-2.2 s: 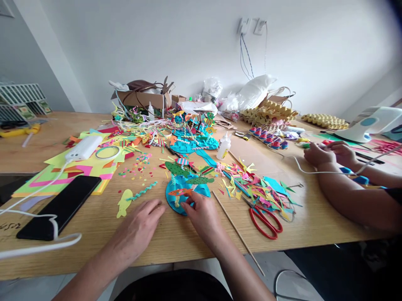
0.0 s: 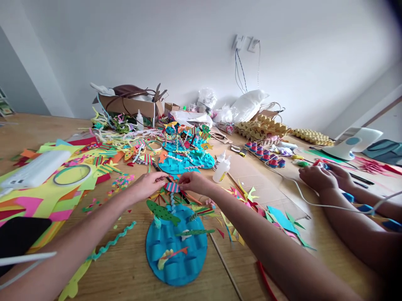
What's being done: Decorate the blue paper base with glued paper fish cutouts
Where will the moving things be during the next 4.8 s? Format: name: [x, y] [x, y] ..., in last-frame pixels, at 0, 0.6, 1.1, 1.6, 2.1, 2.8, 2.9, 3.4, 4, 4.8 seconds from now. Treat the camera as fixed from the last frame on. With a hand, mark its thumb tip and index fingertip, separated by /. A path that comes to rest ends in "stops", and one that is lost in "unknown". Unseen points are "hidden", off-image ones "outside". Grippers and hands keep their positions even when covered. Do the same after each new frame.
orange paper fish on yellow zigzag strip: [172, 256] [172, 256] [172, 256] [172, 256] [172, 256] [172, 256] [172, 256] [187, 246] [171, 253] [156, 273]
pink and blue striped paper fish: [172, 187] [173, 187] [177, 189] [180, 191] stops
left hand: [166, 181]/[169, 177] [169, 182]/[173, 179] [173, 189]/[172, 188] [175, 191]/[175, 190] [177, 194]/[178, 189] [158, 262]/[164, 263] [169, 256]/[176, 254] [173, 251]/[176, 253] [158, 260]/[158, 267] [157, 260]/[161, 268]
right hand: [180, 188]/[178, 186] [178, 189]/[177, 188] [188, 205]/[181, 198] [177, 212]/[179, 205] stops

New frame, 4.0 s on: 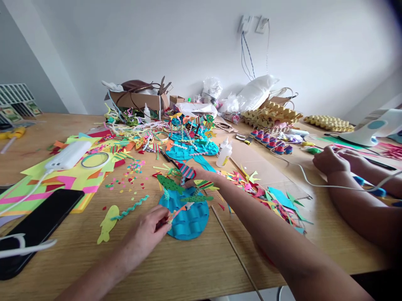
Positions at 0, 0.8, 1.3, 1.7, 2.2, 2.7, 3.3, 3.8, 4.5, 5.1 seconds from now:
orange paper fish on yellow zigzag strip: [178, 212] [167, 224] [167, 223] [170, 223] [166, 228] [165, 227] [170, 225] [173, 225] [173, 217] [168, 218]

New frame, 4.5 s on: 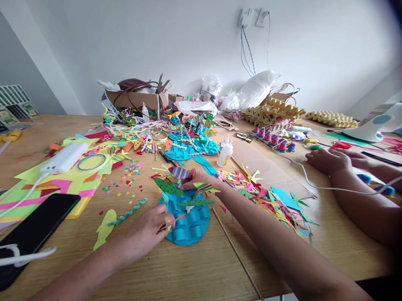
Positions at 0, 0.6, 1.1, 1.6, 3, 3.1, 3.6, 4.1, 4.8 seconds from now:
orange paper fish on yellow zigzag strip: [171, 222] [166, 224] [180, 228] [173, 234] [183, 221] [182, 221] [183, 222] [183, 222] [189, 215]

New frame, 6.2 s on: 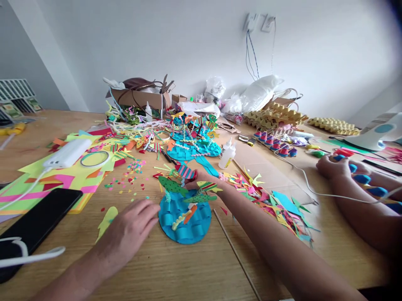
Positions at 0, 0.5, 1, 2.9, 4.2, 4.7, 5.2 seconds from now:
left hand: [155, 212]/[162, 212] [176, 187]/[180, 186] [181, 191]/[181, 190] [180, 190]/[181, 191] [179, 192]/[182, 192] stops
right hand: [184, 190]/[189, 187] [185, 190]/[189, 187] [185, 191]/[189, 186] [219, 176]/[217, 156] [212, 169]/[201, 153] [211, 156]/[213, 142] [208, 160]/[209, 149]

